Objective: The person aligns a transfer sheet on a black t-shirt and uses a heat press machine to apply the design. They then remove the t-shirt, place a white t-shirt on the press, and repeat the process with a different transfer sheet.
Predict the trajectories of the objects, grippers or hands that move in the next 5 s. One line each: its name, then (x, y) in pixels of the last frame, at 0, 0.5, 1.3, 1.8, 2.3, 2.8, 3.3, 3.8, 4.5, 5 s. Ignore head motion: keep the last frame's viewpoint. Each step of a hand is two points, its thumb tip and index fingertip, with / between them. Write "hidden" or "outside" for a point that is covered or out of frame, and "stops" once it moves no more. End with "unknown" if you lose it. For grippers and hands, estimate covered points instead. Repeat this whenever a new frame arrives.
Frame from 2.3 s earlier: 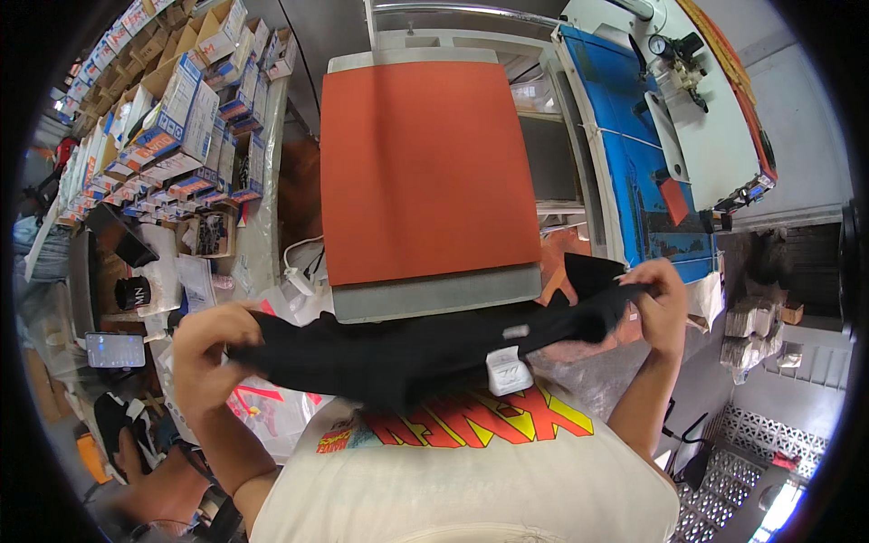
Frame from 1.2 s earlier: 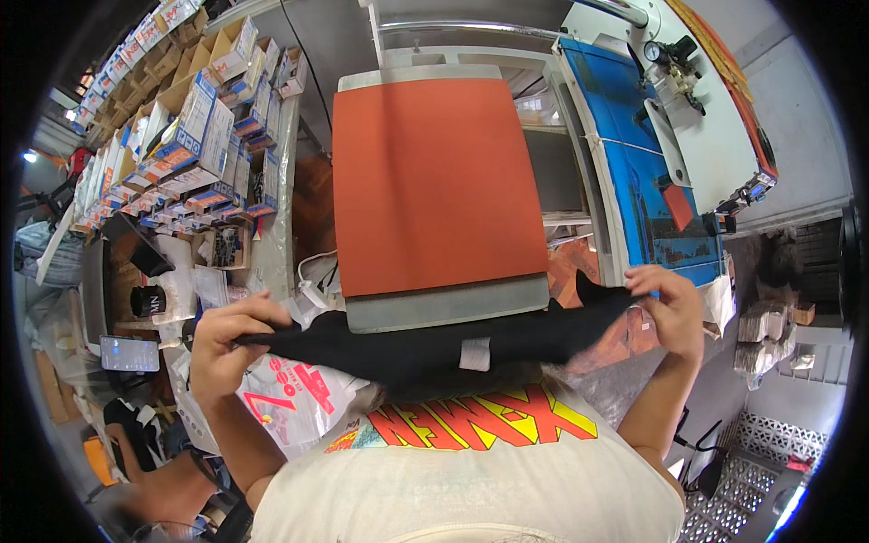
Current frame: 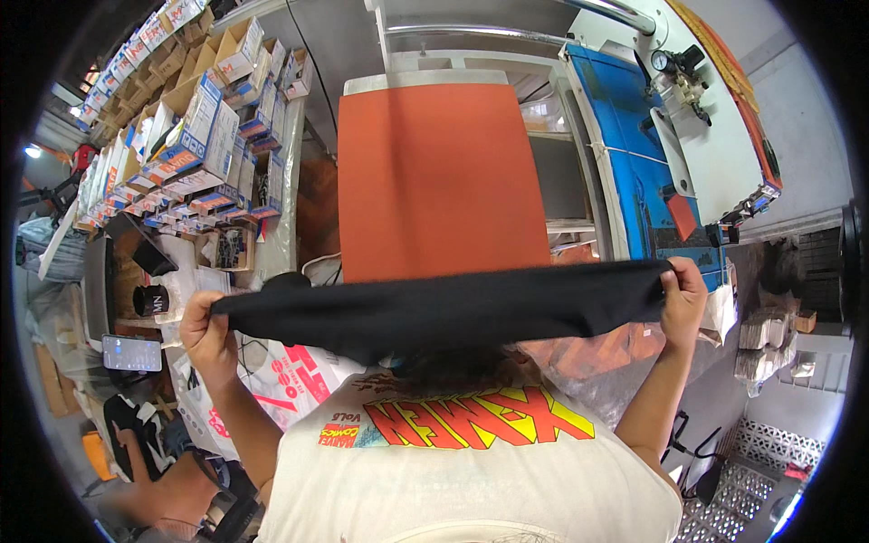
black t-shirt: (437, 312) (438, 323) (440, 225) (442, 237) (447, 236) (449, 251) (446, 238) (447, 246) stops
left hand: (216, 311)/(220, 303) (158, 308)/(161, 298) (313, 223)/(330, 221) (318, 256)/(314, 254) (410, 306)/(413, 295) (462, 341)/(465, 332) (412, 334)/(407, 336) (462, 330)/(471, 324) (433, 370)/(433, 352) (421, 319)/(421, 310)
right hand: (665, 267)/(667, 271) (710, 247)/(716, 262) (561, 214)/(548, 217) (565, 248)/(574, 243) (502, 338)/(513, 318) (507, 333)/(485, 333) (507, 331)/(484, 325) (508, 333)/(482, 327) (504, 332)/(488, 327) (505, 328)/(494, 323)

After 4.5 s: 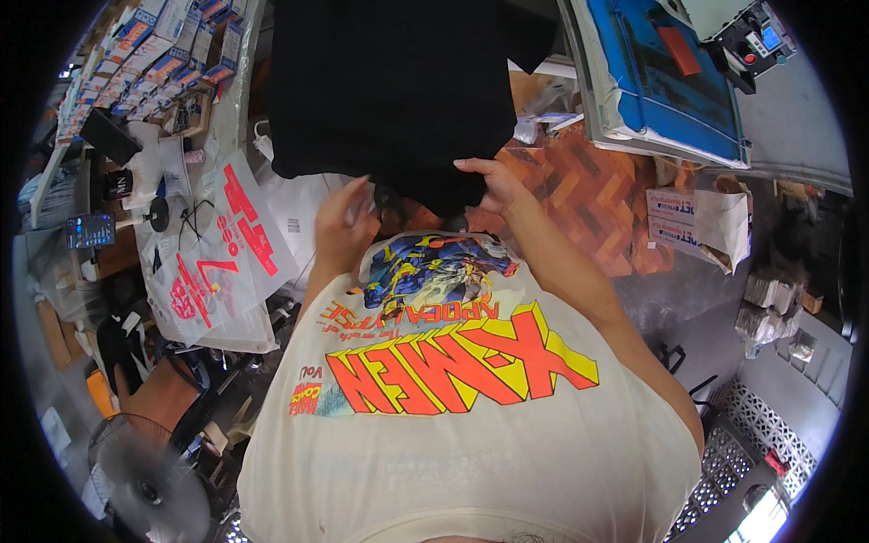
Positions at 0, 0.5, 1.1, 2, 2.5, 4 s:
black t-shirt: (391, 71) (392, 77) (401, 65) (396, 81) (396, 81) (404, 103)
small red rubber pad: (679, 50) (679, 50) (679, 50) (681, 47) (647, 60) hidden
left hand: (367, 204)/(365, 178) (348, 135)/(348, 125) (278, 131)/(286, 131) (259, 152)/(263, 152) (241, 97)/(244, 96) outside
right hand: (457, 161)/(440, 160) (462, 163)/(453, 163) (550, 106)/(538, 106) (680, 63)/(688, 63) (660, 94)/(659, 65) outside

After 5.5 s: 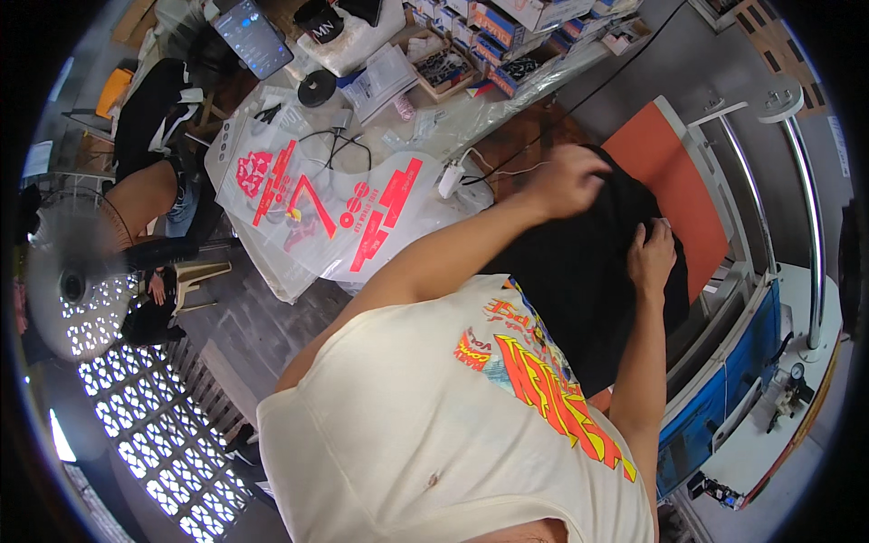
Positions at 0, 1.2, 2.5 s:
transfer sheet with pink print: (312, 201) (321, 203) (288, 237)
left hand: (598, 184)/(604, 166) (290, 211)/(267, 225) (234, 253)/(232, 253)

